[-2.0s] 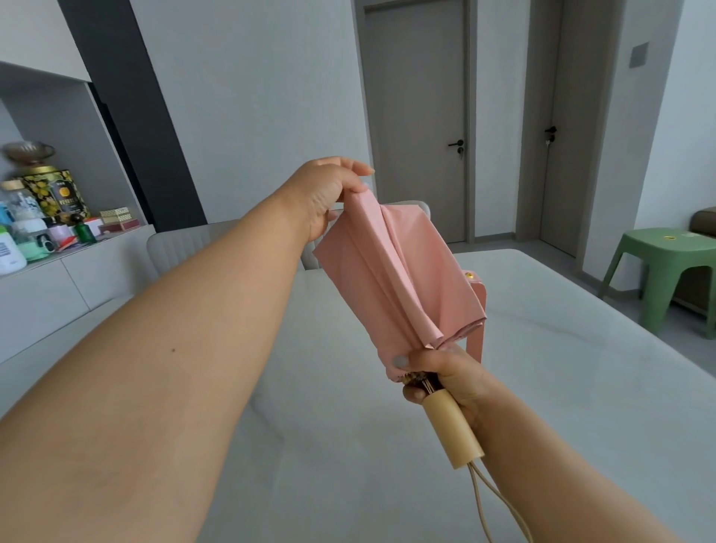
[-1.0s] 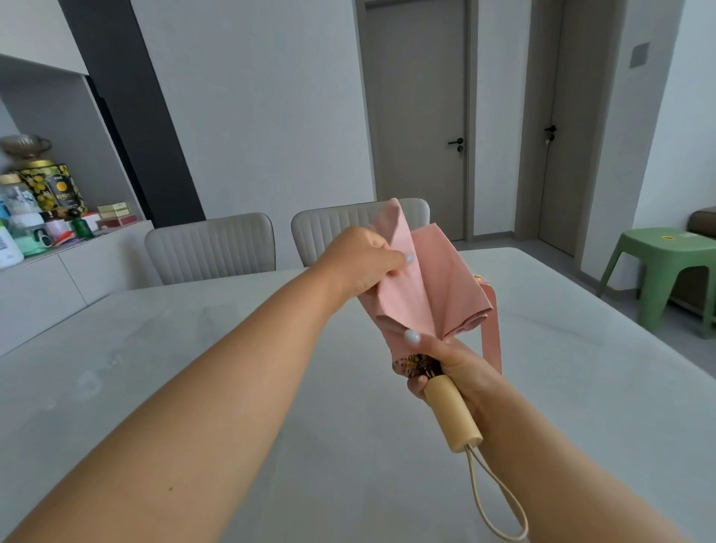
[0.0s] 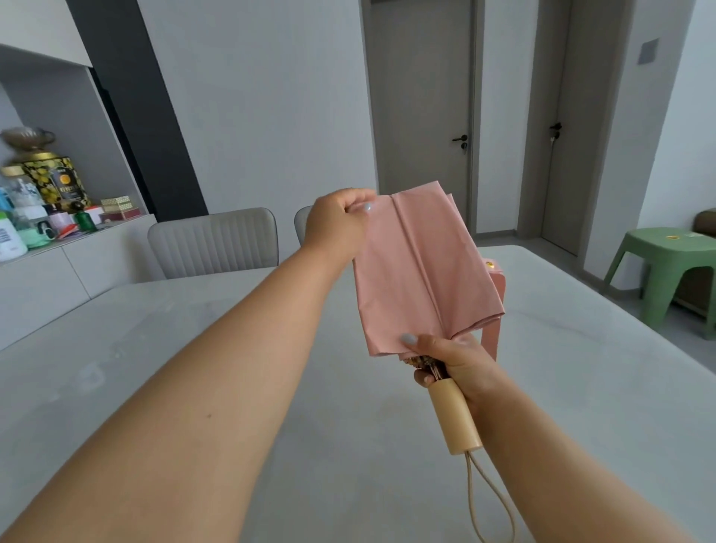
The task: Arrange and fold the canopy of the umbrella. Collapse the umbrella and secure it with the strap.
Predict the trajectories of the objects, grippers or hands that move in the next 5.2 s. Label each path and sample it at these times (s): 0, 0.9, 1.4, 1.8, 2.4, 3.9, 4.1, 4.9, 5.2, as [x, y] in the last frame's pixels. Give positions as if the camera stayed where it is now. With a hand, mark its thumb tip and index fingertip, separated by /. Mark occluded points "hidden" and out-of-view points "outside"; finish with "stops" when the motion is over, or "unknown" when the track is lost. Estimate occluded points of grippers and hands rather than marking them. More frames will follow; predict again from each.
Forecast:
pink folding umbrella: [425, 297] [430, 298] [400, 310] [370, 300] [359, 298] [362, 305] [359, 305] [368, 306] [366, 315]
left hand: [362, 201]/[374, 190] [417, 242]/[392, 225] [381, 266]/[402, 271] [360, 256]/[365, 265] [331, 264]/[377, 260] [349, 265]/[382, 277] [357, 271]/[375, 282] [376, 282]/[393, 288] [388, 302]/[392, 310]
right hand: [399, 345]/[404, 340] [391, 356]/[398, 336] [386, 366]/[380, 359] [363, 383]/[370, 376] [374, 378]/[345, 371] unknown

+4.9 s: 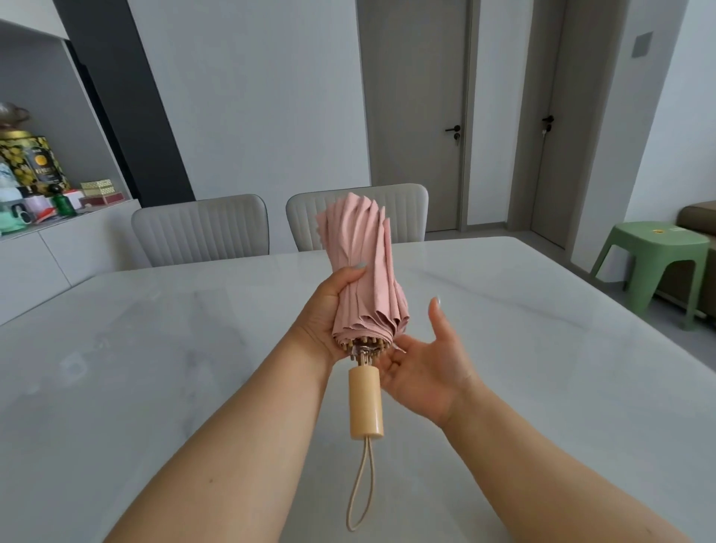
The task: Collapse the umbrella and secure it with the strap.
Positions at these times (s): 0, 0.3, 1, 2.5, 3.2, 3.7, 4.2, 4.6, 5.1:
pink folding umbrella: [365, 294] [363, 304] [388, 326] [412, 355] [412, 349] [411, 355] [407, 363] [409, 369] [406, 369]
left hand: [374, 270]/[390, 276] [385, 291]/[389, 300] [396, 351]/[373, 332] [402, 367]/[391, 331] [402, 364]/[389, 333] [417, 388]/[383, 340] [414, 394]/[377, 356] [409, 385]/[382, 360] [402, 375]/[381, 352]
right hand: [428, 295]/[374, 325] [439, 305]/[438, 310] [445, 330]/[449, 340] [413, 313]/[410, 310] [402, 305]/[401, 302] [392, 300]/[405, 302] [401, 319]/[408, 320] [410, 336]/[416, 337] [426, 368]/[426, 362]

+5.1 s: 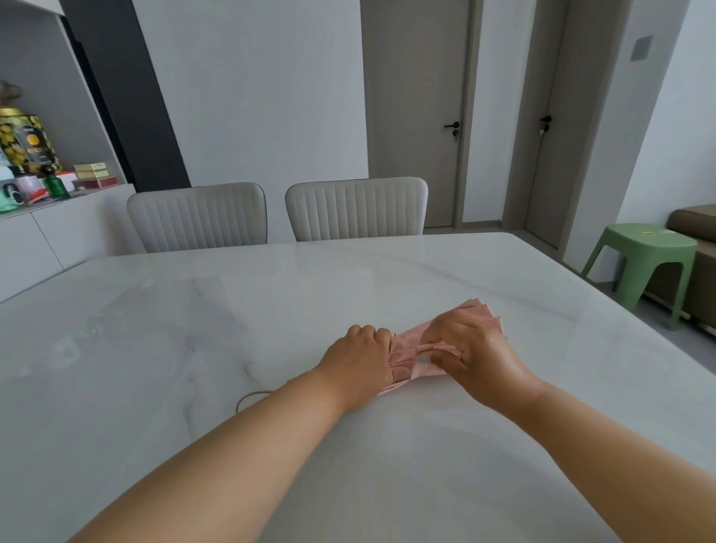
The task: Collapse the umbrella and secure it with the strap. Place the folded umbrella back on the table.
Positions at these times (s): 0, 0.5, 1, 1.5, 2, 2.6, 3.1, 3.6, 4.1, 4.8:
pink folding umbrella: [406, 356] [414, 366] [415, 370] [418, 373] [417, 373] [417, 366] [404, 345] [399, 337] [380, 337] [335, 301]
left hand: [401, 363]/[381, 340] [396, 383]/[380, 365] [393, 386]/[386, 363] [395, 400]/[387, 361] [394, 399]/[387, 366] [406, 384]/[394, 340] [388, 363]/[386, 367] [377, 368]/[368, 350] [361, 368]/[362, 334] [223, 288]/[254, 307]
right hand: [427, 354]/[427, 350] [398, 333]/[405, 334] [394, 345]/[409, 345] [396, 355]/[406, 344] [399, 350]/[412, 345] [404, 341]/[400, 345] [440, 374]/[442, 298] [462, 342]/[428, 305] [438, 319]/[441, 307] [387, 267]/[388, 272]

